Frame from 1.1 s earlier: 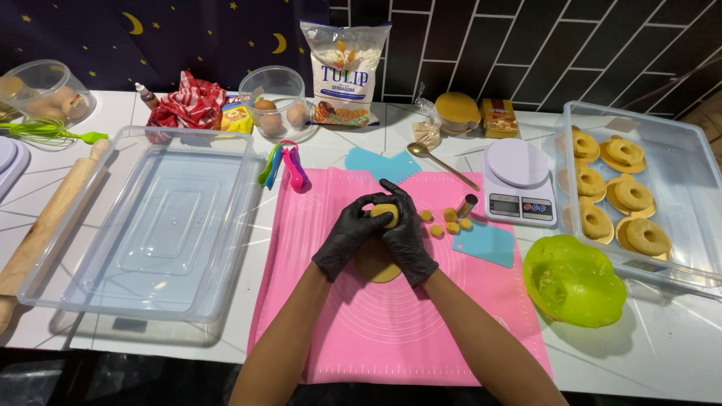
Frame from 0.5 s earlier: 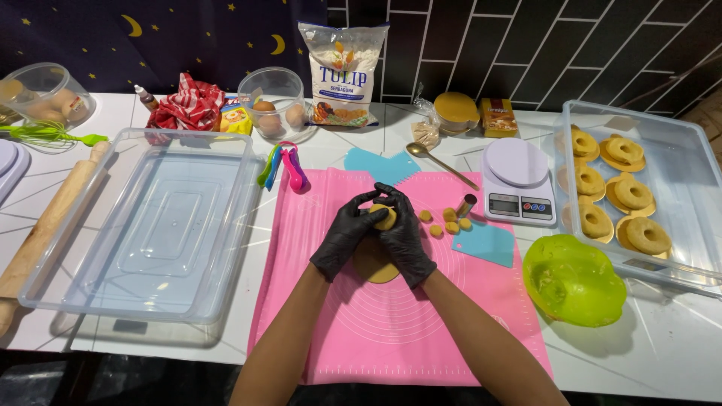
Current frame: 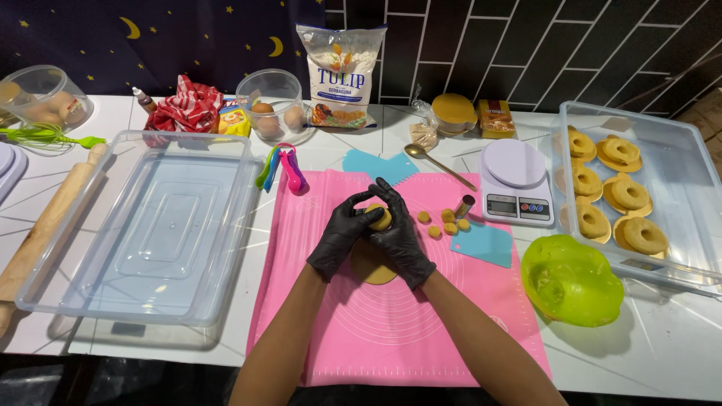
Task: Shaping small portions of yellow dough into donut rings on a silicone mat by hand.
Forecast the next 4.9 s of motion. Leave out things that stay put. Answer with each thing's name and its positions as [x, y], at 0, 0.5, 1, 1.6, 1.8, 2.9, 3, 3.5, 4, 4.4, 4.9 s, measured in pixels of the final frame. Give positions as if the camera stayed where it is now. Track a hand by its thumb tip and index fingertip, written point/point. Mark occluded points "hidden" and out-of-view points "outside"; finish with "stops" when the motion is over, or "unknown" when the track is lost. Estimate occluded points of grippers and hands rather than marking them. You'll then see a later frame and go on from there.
right hand: [360, 228]/[372, 186] [366, 220]/[375, 200] [361, 224]/[373, 193] [367, 219]/[376, 200] [365, 223]/[370, 199] [363, 224]/[370, 195] [369, 217]/[377, 198] [365, 222]/[373, 189] [362, 222]/[374, 200] [363, 223]/[375, 193] [359, 226]/[369, 198]

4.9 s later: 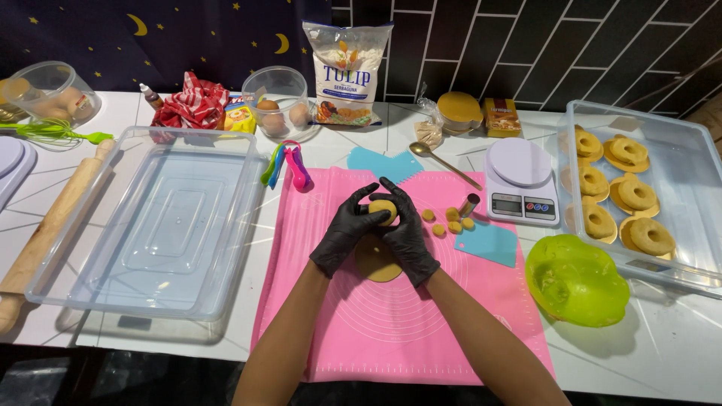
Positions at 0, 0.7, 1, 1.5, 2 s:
left hand: [391, 214]/[376, 184] [391, 212]/[379, 187] [388, 208]/[381, 188] [399, 215]/[389, 196] [392, 207]/[381, 190]

